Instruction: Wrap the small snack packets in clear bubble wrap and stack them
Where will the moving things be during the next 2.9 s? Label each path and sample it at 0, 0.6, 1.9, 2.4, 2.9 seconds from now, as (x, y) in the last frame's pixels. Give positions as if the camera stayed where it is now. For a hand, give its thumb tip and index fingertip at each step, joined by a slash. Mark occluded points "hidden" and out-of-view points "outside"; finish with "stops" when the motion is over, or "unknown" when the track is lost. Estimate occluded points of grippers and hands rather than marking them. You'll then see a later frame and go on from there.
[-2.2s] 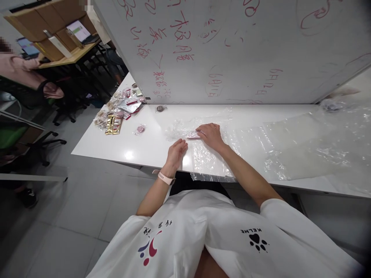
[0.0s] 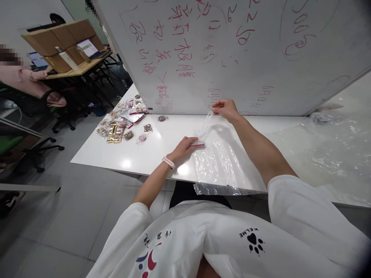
small red and white snack packet: (198, 144) (197, 136) (211, 130) outside hidden
clear bubble wrap sheet: (203, 131) (199, 133) (211, 129) outside hidden
left hand: (194, 148)/(198, 140) (200, 130)/(195, 134) (214, 130)/(211, 127) (195, 150)/(192, 144) (193, 152)/(192, 146)
right hand: (210, 109)/(209, 108) (202, 136)/(199, 134) (212, 132)/(211, 129) outside unknown

